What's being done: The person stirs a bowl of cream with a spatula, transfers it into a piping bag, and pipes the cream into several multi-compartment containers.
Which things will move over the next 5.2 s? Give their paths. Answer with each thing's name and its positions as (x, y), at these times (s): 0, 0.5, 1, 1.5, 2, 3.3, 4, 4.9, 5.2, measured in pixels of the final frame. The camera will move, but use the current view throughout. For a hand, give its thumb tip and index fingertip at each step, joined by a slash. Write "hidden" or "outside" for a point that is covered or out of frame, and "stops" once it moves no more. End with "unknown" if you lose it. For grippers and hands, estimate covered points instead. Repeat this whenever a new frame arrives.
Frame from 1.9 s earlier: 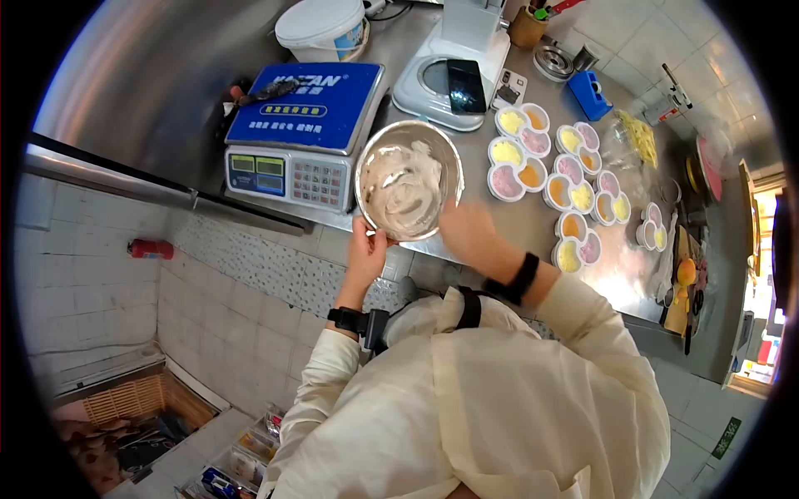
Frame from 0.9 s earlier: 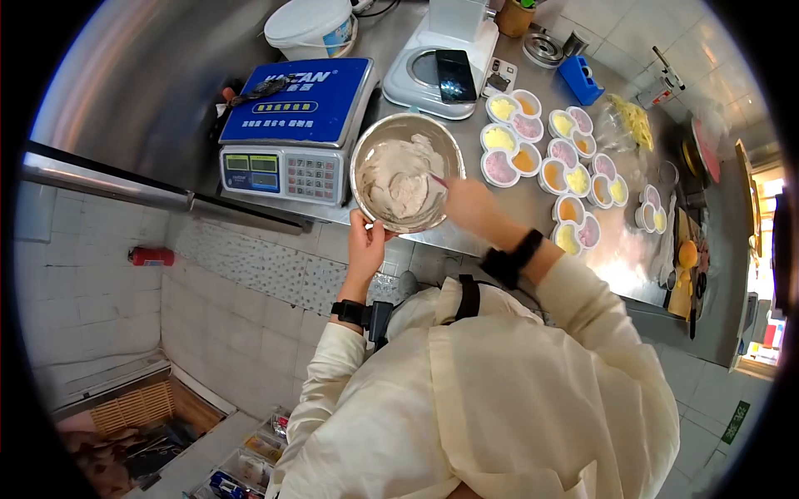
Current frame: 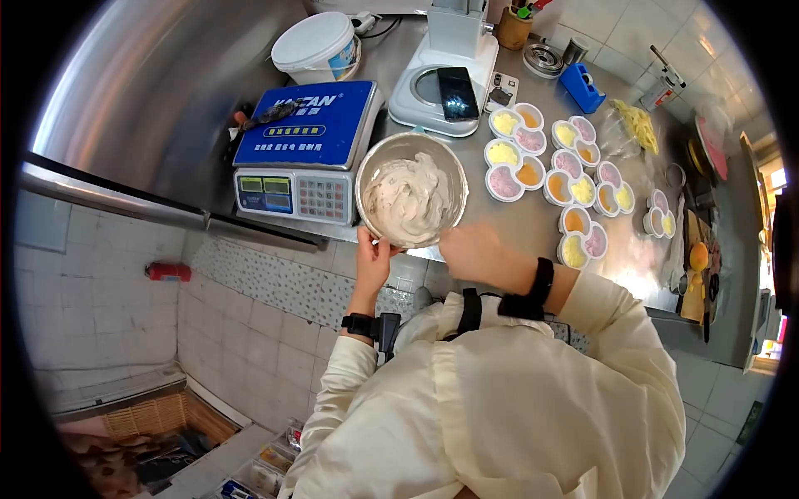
stainless steel mixing bowl: (412, 190) (415, 188) (414, 186) (410, 188) (415, 187) (423, 196) (427, 195) (423, 191) (412, 190)
pink-handled spatula: (437, 233) (425, 233) (434, 237) (445, 226) (419, 241) (426, 180) (446, 177) (460, 219) (450, 210)
right hand: (458, 241)/(449, 224) (449, 231)/(438, 229) (459, 246)/(450, 232) (469, 232)/(462, 224) (449, 240)/(431, 235) (452, 191)/(433, 190) (474, 175)/(460, 166) (491, 236)/(477, 222) (475, 234)/(457, 217)

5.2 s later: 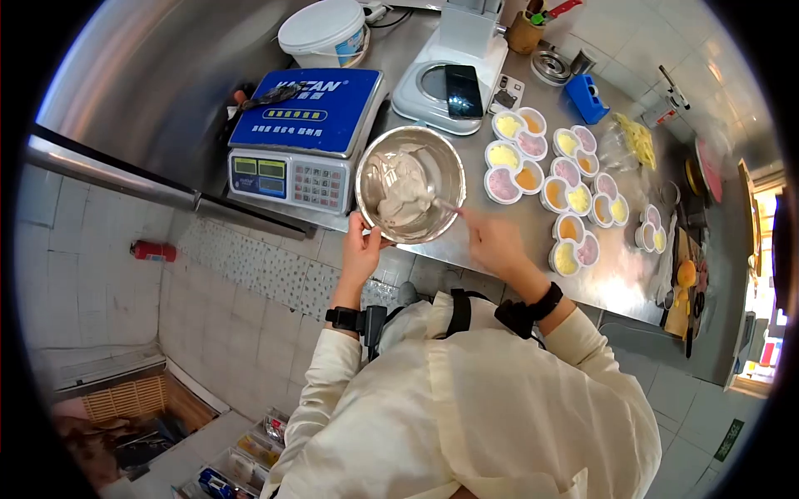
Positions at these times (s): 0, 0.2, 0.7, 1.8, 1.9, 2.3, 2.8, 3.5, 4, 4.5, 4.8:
pink-handled spatula: (447, 207) (439, 223) (452, 215) hidden hidden (459, 203) (459, 203) (459, 203) (452, 200) (453, 175) (444, 217)
clear plastic piping bag: (663, 267) (663, 267) hidden (681, 262) (694, 283) (686, 336) (439, 403) (423, 353) (353, 285) (387, 259) (388, 274)
left hand: (378, 223)/(374, 218) (375, 221)/(371, 217) (371, 224)/(368, 210) (590, 275)/(576, 240) (626, 284)/(612, 242) (698, 401)/(688, 305) (381, 433)/(391, 416) (442, 327)/(427, 311) (358, 255)/(353, 245) (387, 225)/(381, 231) (395, 240)/(387, 242)
right hand: (472, 233)/(455, 215) (474, 232)/(456, 215) (481, 238)/(482, 215) (685, 280)/(686, 274) (706, 284)/(709, 279) (711, 353)/(711, 347) (475, 384)/(467, 396) (422, 343)/(405, 343) (472, 223)/(469, 204) (489, 171)/(485, 166) (472, 211)/(471, 210)

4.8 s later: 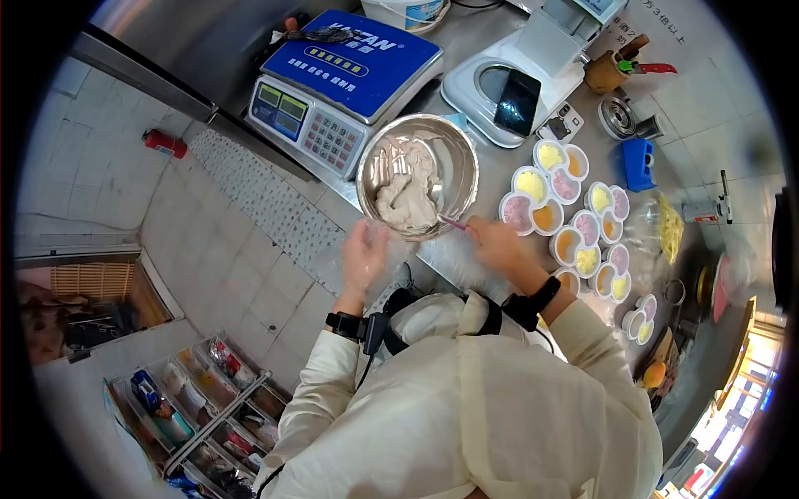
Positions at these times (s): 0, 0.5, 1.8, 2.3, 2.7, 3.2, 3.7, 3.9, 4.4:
pink-handled spatula: (447, 221) (438, 214) (347, 191) (335, 243) (448, 165) (424, 210) (431, 215) (404, 228) (454, 182)
clear plastic piping bag: (366, 258) (361, 254) (319, 245) (311, 260) (325, 261) (367, 263) (359, 270) (361, 275) (334, 266)
left hand: (386, 227)/(378, 226) (377, 222)/(372, 223) (381, 254)/(284, 207) (337, 229)/(321, 214) (296, 242)/(305, 222) (349, 254)/(370, 233) (323, 252)/(356, 234) (314, 247)/(362, 223) (291, 262)/(339, 219)
right hand: (476, 229)/(475, 226) (462, 220)/(461, 228) (383, 199)/(384, 181) (373, 267)/(387, 250) (494, 161)/(501, 161) (459, 218)/(461, 213) (466, 224)/(470, 235) (456, 239)/(435, 228) (521, 189)/(491, 178)

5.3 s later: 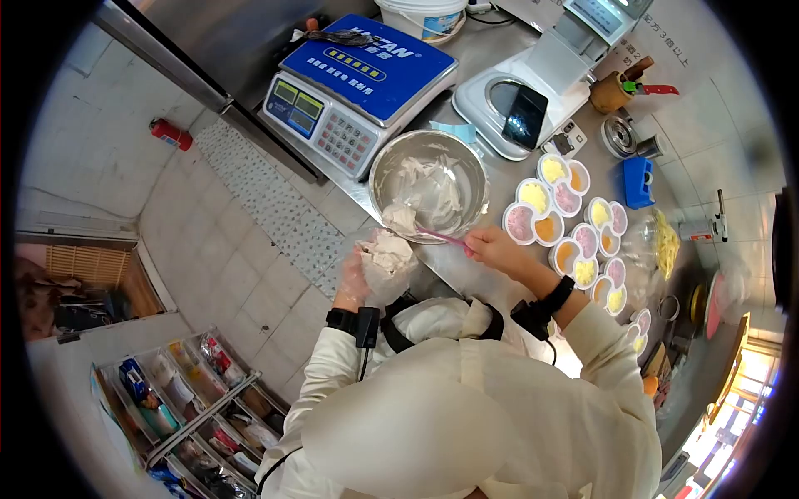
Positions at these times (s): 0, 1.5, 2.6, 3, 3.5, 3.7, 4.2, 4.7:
stainless steel mixing bowl: (429, 186) (429, 186) (429, 186) (429, 186) (454, 181) (450, 179) stops
pink-handled spatula: (434, 233) (470, 200) (427, 238) (496, 172) (440, 200) (433, 203) (413, 213) (506, 170)
clear plastic piping bag: (385, 262) (392, 266) (358, 260) (355, 234) (374, 218) (369, 219) (356, 233) (342, 234)
left hand: (352, 244)/(374, 234) (367, 259)/(378, 248) (399, 264)/(381, 210) (334, 220)/(352, 199) (336, 184)/(379, 180) (334, 189)/(376, 180) (375, 226)/(369, 187) (355, 222)/(347, 188)
right hand: (469, 243)/(472, 254) (506, 194)/(503, 189) (499, 238)/(480, 226) (529, 188)/(530, 182) (473, 214)/(470, 207) (470, 215)/(467, 215) (467, 221)/(461, 211) (554, 196)/(552, 183)

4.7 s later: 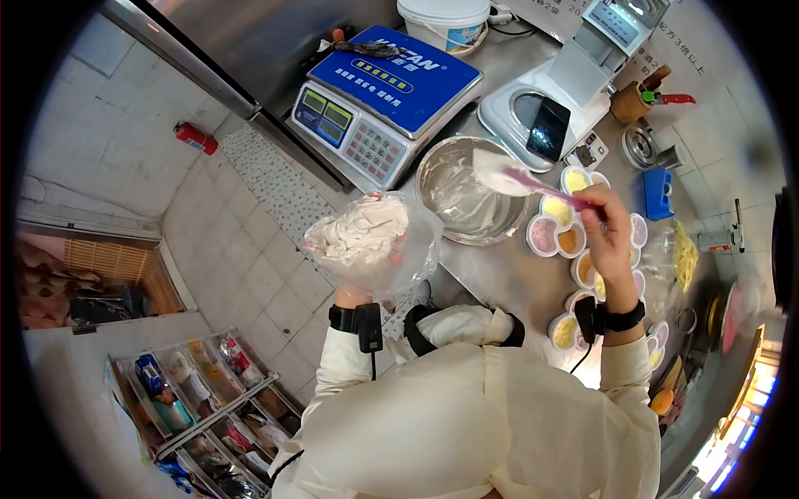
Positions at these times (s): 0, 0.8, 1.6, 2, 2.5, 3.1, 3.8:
pink-handled spatula: (531, 183) (413, 166) (450, 160) (499, 185) (499, 202) (500, 211) (485, 198)
clear plastic piping bag: (372, 242) (367, 268) (352, 286) (422, 259) (436, 259) (439, 257) (407, 222)
left hand: (385, 232)/(377, 198) (306, 266)/(343, 242) (319, 271)/(356, 245) (419, 257)/(439, 232) (428, 252)/(445, 234) (436, 250)/(452, 234) (385, 195)/(410, 191)
right hand: (577, 209)/(575, 196) (433, 233)/(445, 206) (486, 174)/(492, 170) (529, 180)/(531, 175) (529, 208)/(530, 210) (533, 204)/(534, 201) (511, 216)/(512, 212)

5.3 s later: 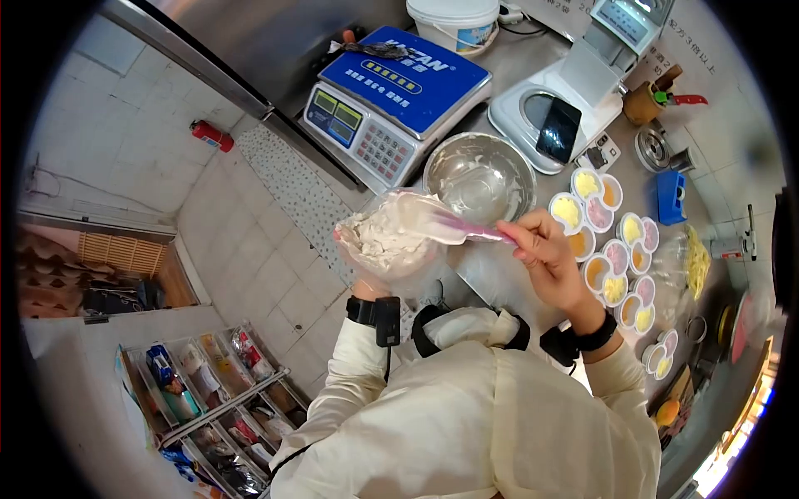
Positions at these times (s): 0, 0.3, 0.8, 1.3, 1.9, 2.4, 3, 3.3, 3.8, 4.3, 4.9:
stainless steel mixing bowl: (481, 185) (481, 185) (481, 185) (481, 185) (477, 178) (473, 175) (473, 175) (487, 164) (496, 161) stops
pink-handled spatula: (458, 225) (461, 232) (492, 255) (509, 200) (470, 184) (516, 144) (508, 162) (525, 158) (532, 168) (499, 154) (493, 213)
clear plastic piping bag: (390, 242) (391, 234) (386, 232) (368, 234) (407, 214) (413, 238) (437, 243) (441, 224) (461, 240) (455, 234) (411, 209)
left hand: (388, 232)/(401, 200) (407, 234)/(388, 194) (357, 240)/(367, 192) (344, 233)/(363, 190) (376, 191)/(404, 183) (378, 217)/(404, 209) (427, 229)/(454, 213) (431, 212)/(444, 195) (439, 221)/(459, 214) (427, 214)/(451, 208) (347, 207)/(394, 168)
right hand: (519, 244)/(499, 226) (531, 244)/(506, 225) (550, 257)/(539, 250) (563, 219)/(560, 219) (499, 197)/(501, 196) (539, 141)/(542, 140) (531, 140)/(536, 135) (532, 124)/(533, 122) (539, 136)/(548, 143) (525, 153)/(530, 163) (558, 236)/(544, 216)

